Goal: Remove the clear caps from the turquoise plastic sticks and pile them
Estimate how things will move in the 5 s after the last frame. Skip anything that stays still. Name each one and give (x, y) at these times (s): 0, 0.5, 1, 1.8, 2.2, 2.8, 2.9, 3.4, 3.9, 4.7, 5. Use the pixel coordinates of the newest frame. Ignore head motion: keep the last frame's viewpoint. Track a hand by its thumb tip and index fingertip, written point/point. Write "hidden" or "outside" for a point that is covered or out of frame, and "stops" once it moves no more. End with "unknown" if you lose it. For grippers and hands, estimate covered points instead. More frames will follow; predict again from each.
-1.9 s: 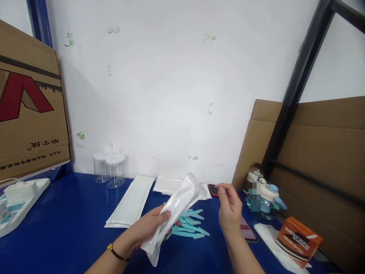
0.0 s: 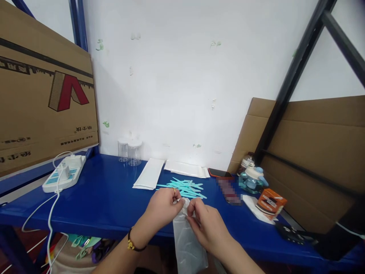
white plastic pouch: (189, 242) (180, 243) (185, 237) (176, 172) (187, 165) (179, 164) (174, 162) (147, 156) (185, 167) (167, 157) (168, 152)
left hand: (183, 200)/(180, 206) (183, 198)/(179, 206) (183, 191)/(179, 198) (165, 161)/(164, 161) (189, 143)/(184, 145) (176, 143)/(170, 146) (167, 144)/(162, 147) (136, 146)/(135, 148) (175, 160)/(171, 157) (158, 148)/(153, 144) (156, 149)/(151, 147)
right hand: (193, 218)/(190, 215) (189, 218)/(186, 216) (190, 220)/(187, 213) (204, 174)/(201, 173) (199, 176)/(195, 175) (198, 174)/(198, 181) (200, 174)/(201, 181) (198, 176)/(200, 183) (195, 181)/(196, 180) (205, 175)/(200, 173) (195, 181)/(192, 184)

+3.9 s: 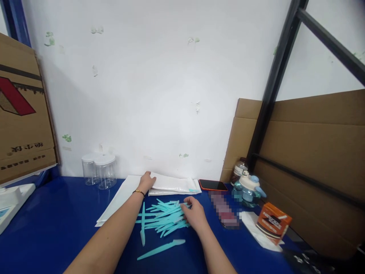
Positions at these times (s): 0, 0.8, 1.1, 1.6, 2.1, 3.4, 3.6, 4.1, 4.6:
white plastic pouch: (172, 183) (148, 173) (151, 167) (168, 188) stops
large bunch of turquoise sticks: (167, 217) (167, 217) (167, 217) (167, 217) (169, 219) (183, 211) (182, 211) (179, 184) (174, 192)
left hand: (158, 178)/(154, 173) (133, 165)/(128, 160) (132, 167)/(126, 163) (145, 204)/(162, 187) (162, 226)/(168, 202) (177, 220)/(178, 213) (176, 219)/(177, 210) (179, 192)/(179, 189) (182, 199)/(184, 188)
right hand: (182, 204)/(183, 203) (194, 194)/(189, 192) (181, 206)/(178, 210) (180, 217)/(177, 201) (177, 241)/(170, 203) (199, 194)/(199, 188) (200, 190)/(196, 190) (185, 168)/(183, 161) (162, 197)/(182, 171)

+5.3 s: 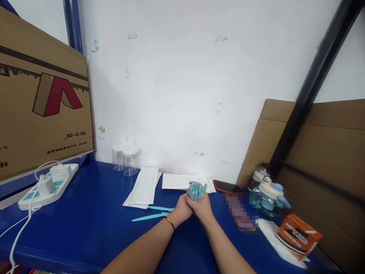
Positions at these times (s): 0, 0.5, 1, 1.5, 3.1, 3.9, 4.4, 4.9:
white plastic pouch: (143, 186) (143, 186) (143, 186) (143, 186) (147, 185) (156, 212) (166, 202) (180, 184)
large bunch of turquoise sticks: (196, 192) (208, 201) (192, 212) (165, 219) stops
right hand: (187, 195)/(190, 185) (203, 187)/(206, 189) (182, 200)/(186, 196) (165, 203)/(175, 191) (174, 203)/(173, 196) (187, 191)/(187, 177) (195, 189)/(196, 184) (205, 179)/(206, 178)

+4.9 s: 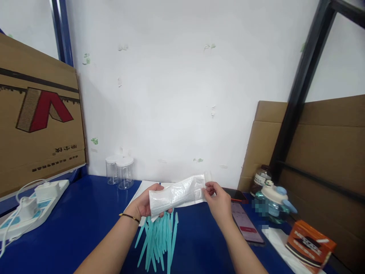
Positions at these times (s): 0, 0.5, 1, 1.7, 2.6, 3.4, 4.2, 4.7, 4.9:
white plastic pouch: (179, 195) (180, 187) (170, 189) (193, 176) (182, 181) (186, 181) (183, 182) stops
small bunch of turquoise sticks: hidden hidden hidden (204, 208) (222, 203) (209, 228) (236, 213) (202, 235) (194, 234)
left hand: (166, 186)/(175, 195) (158, 181)/(161, 179) (164, 179)/(164, 178) (195, 173)/(193, 165) (173, 178)/(171, 177) (176, 179)/(174, 176) unknown
right hand: (204, 189)/(206, 187) (203, 196)/(205, 195) (207, 195)/(203, 195) (203, 194)/(204, 194) (229, 191)/(234, 199) (208, 188)/(206, 184) (241, 185)/(244, 191) (186, 202)/(190, 207) (181, 206)/(184, 208)

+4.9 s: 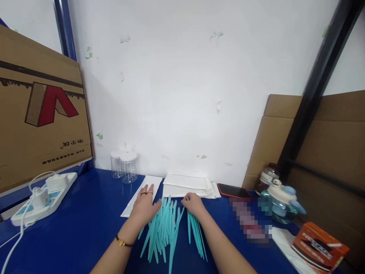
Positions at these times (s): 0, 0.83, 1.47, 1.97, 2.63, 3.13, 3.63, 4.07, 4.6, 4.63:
white plastic pouch: (144, 190) (139, 187) (173, 204) (201, 190) (212, 179) (201, 183) (172, 182) (168, 183) hidden hidden
small bunch of turquoise sticks: hidden hidden hidden hidden (223, 201) (223, 202) (216, 210) (200, 220) (202, 215) (202, 215)
left hand: (161, 202)/(156, 188) (141, 186)/(139, 184) (174, 196)/(187, 208) (196, 169)/(209, 194) (210, 174)/(206, 181) (185, 173)/(182, 183) (161, 172)/(157, 180) (160, 173)/(157, 180) unknown
right hand: (183, 202)/(185, 204) (187, 199)/(185, 193) (203, 186)/(202, 179) (219, 185)/(212, 184) (223, 190)/(223, 190) (230, 194)/(234, 200) (221, 186)/(224, 192) (188, 211)/(185, 202) (192, 211)/(188, 211) (191, 211)/(187, 211)

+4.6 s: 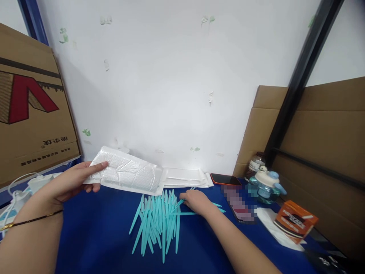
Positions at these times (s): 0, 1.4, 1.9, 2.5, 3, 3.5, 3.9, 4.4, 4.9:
white plastic pouch: hidden (161, 171) (161, 170) (162, 169) (166, 173) (209, 173) (183, 152) (161, 150) (177, 169)
small bunch of turquoise sticks: (197, 204) (201, 199) (200, 199) (194, 192) (198, 194) (205, 204) (204, 197) (216, 201) (231, 196)
right hand: (186, 201)/(183, 201) (186, 192)/(186, 190) (186, 193)/(185, 190) (183, 193)/(183, 190) (185, 190)/(182, 183) (189, 187)/(189, 182) (190, 182)/(194, 184) (199, 192)/(202, 190) (214, 183)/(217, 184)

